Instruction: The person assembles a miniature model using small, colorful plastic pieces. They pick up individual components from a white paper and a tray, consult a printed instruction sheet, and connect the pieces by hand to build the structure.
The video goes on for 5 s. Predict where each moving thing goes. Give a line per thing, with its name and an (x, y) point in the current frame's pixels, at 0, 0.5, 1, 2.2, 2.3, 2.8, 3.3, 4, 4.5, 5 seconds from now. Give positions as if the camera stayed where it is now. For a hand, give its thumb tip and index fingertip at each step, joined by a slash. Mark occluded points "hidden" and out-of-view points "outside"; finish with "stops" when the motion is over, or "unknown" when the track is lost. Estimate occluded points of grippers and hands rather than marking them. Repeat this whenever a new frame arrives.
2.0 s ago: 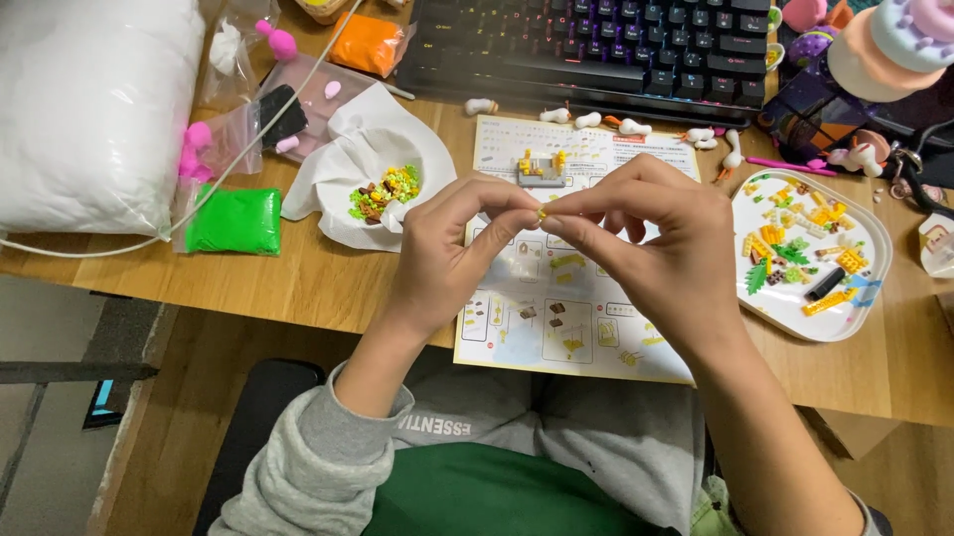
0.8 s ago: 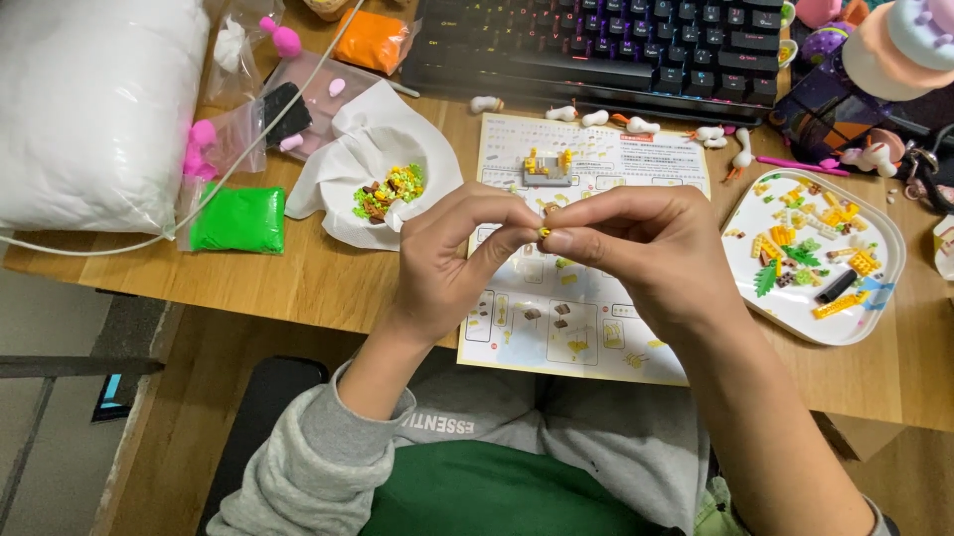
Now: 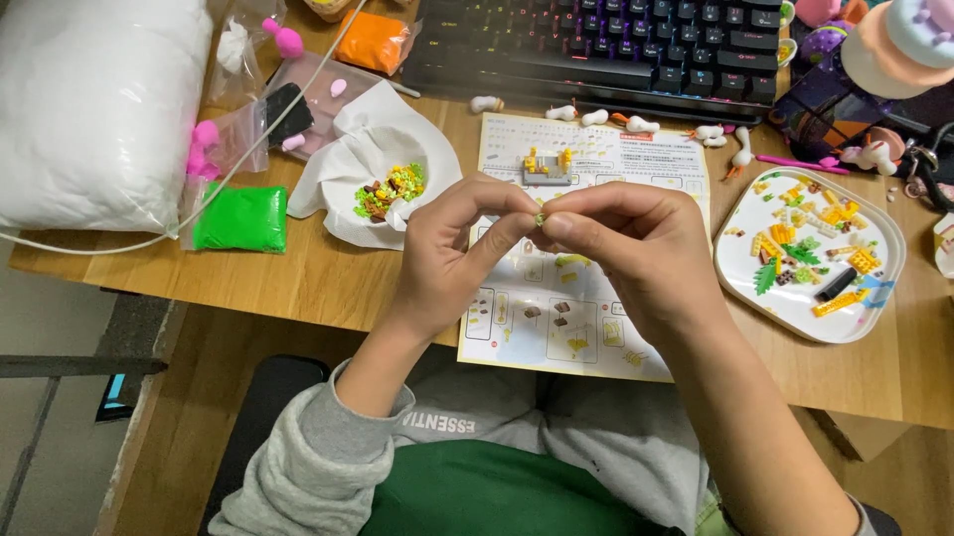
tiny yellow plastic piece: (540, 219) hidden hidden (553, 200) (555, 199) (557, 195) (559, 191) (569, 219) (572, 226) (572, 231)
tiny light green plastic piece: (537, 219) hidden hidden (545, 201) (547, 200) (547, 191) (552, 193) (566, 213) (567, 226) (568, 239)
left hand: (528, 221)/(533, 215) (521, 177)/(522, 175) (550, 202)/(553, 199) (530, 200)/(539, 198) (533, 198)/(542, 196) (533, 194)/(538, 189) (536, 193)/(542, 190) (557, 218)/(560, 216) (558, 225)/(562, 225) (563, 232)/(563, 228)
right hand: (550, 226)/(550, 212) (642, 183)/(628, 169) (602, 329)/(596, 323) (563, 203)/(563, 201) (564, 202)/(566, 202) (552, 199)/(557, 196) (569, 192)/(572, 191) (575, 223)/(582, 219) (577, 232)/(582, 223) (580, 239)/(583, 227)

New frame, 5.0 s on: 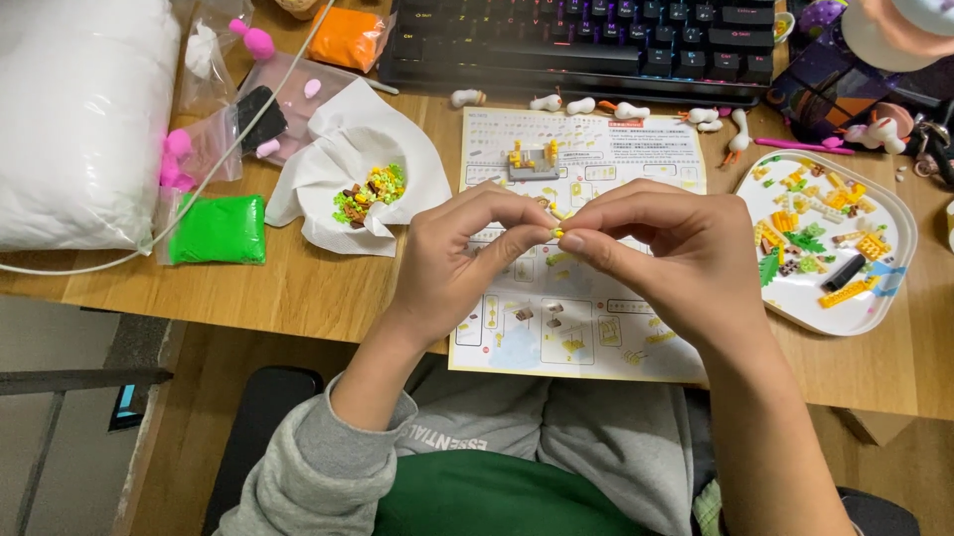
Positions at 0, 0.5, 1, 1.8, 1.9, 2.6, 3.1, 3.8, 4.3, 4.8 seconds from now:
tiny yellow plastic piece: (558, 232) (559, 248) (565, 253) (558, 243) (561, 257) (574, 262) (573, 264) (578, 252) (581, 251) (581, 275)
tiny light green plastic piece: (552, 242) (554, 257) (554, 257) (554, 258) (557, 261) hidden hidden hidden hidden hidden
left hand: (546, 234)/(547, 230) (543, 247)/(547, 232) (548, 255)/(552, 241) (541, 245)/(543, 231) (541, 258)/(547, 247) (555, 265)/(561, 254) (556, 267)/(560, 253) (564, 256)/(565, 242) (566, 259)/(567, 244) (567, 281)/(572, 274)
right hand: (566, 240)/(569, 228) (566, 254)/(569, 245) (570, 261)/(575, 251) (566, 250)/(570, 244) (567, 266)/(570, 257) (582, 270)/(586, 265) (581, 272)/(589, 268) (580, 261)/(583, 256) (588, 262)/(591, 252) (581, 291)/(588, 279)

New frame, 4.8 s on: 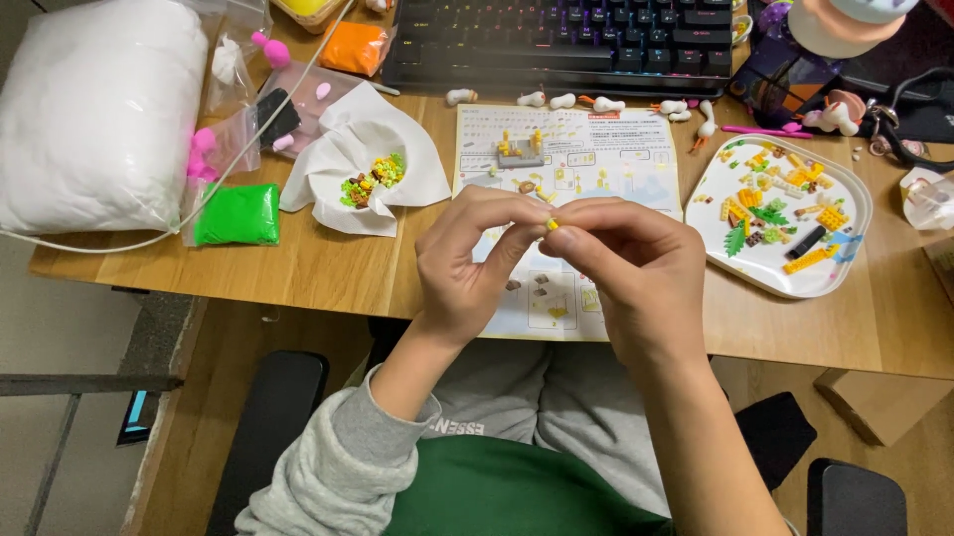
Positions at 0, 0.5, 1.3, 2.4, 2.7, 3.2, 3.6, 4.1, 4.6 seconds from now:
tiny yellow plastic piece: (552, 225) (561, 245) (563, 248) (561, 234) (548, 215) (547, 217) (553, 216) (565, 189) (582, 67)
left hand: (537, 226)/(541, 220) (547, 242)/(549, 236) (550, 246)/(554, 237) (548, 228)/(556, 227) (534, 216)/(540, 215) (533, 220)/(537, 216) (539, 217)/(546, 211) (549, 185)/(553, 174) (568, 51)/(573, 48)
right hand: (552, 239)/(558, 228) (562, 258)/(573, 245) (572, 258)/(574, 244) (563, 244)/(573, 228) (553, 231)/(562, 217) (549, 227)/(564, 219) (559, 228)/(573, 216) (567, 200)/(585, 187) (591, 75)/(597, 72)

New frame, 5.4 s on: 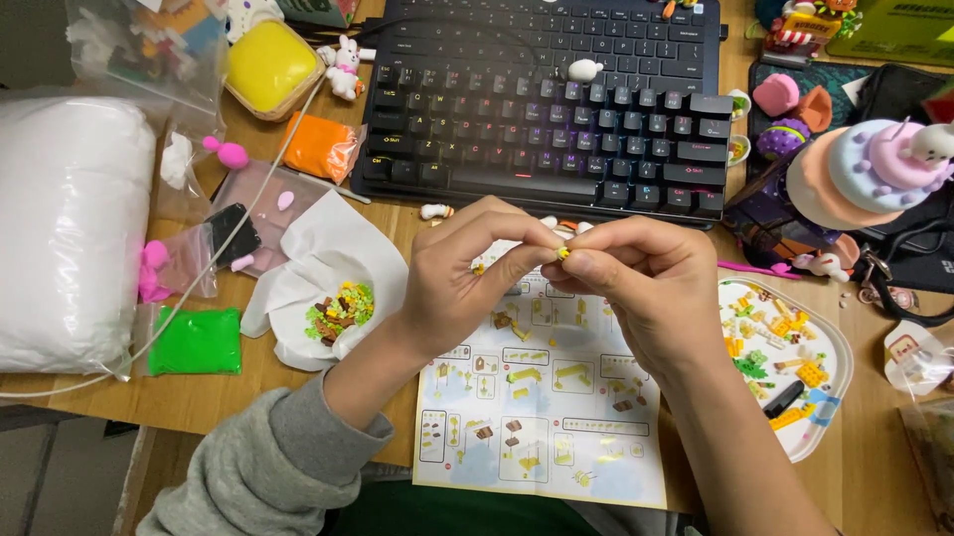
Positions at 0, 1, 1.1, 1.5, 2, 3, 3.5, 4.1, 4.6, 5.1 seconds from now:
left hand: (548, 252)/(554, 244) (552, 259)/(557, 254) (552, 258)/(557, 253) (556, 266)/(559, 259) (553, 264)/(559, 259) (555, 262)/(559, 258) (554, 265)/(559, 260) (557, 258)/(566, 261) (556, 258)/(564, 263) (562, 254)/(571, 255)
right hand: (573, 259)/(575, 248) (575, 265)/(569, 260) (573, 263)/(568, 261) (577, 270)/(579, 263) (571, 274)/(574, 266) (572, 275)/(574, 268) (572, 277)/(577, 268) (572, 277)/(574, 264) (573, 278)/(574, 262) (575, 267)/(582, 248)

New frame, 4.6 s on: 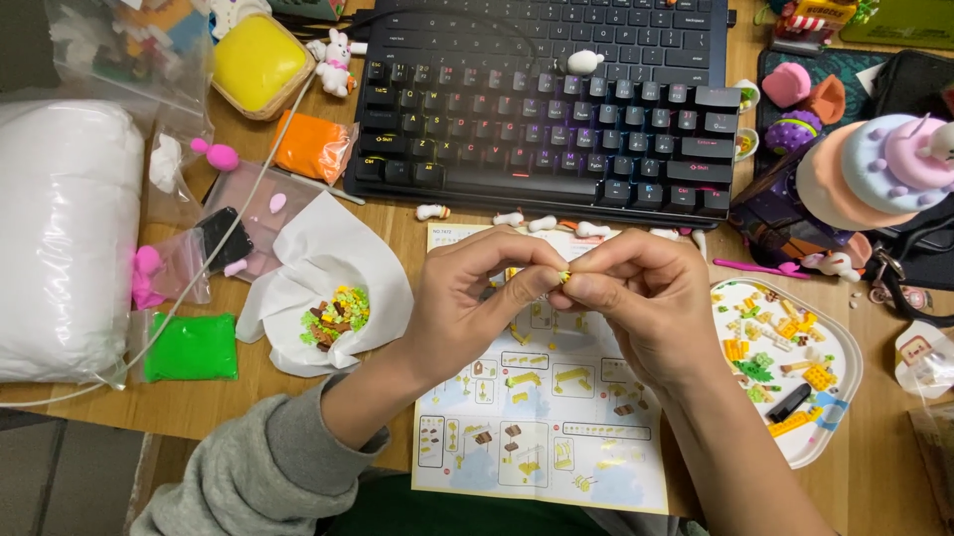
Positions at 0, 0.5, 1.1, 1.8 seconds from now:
tiny yellow plastic piece: (565, 275) (567, 268) (570, 256) (578, 265)
tiny light green plastic piece: (560, 277) (562, 269) (562, 257) (512, 240)
left hand: (553, 268)/(561, 272) (559, 264)/(568, 264) (549, 259)/(558, 256) (497, 242)/(509, 237)
right hand: (572, 283)/(574, 267) (574, 273)/(581, 253) (580, 258)/(578, 253) (579, 256)/(561, 276)

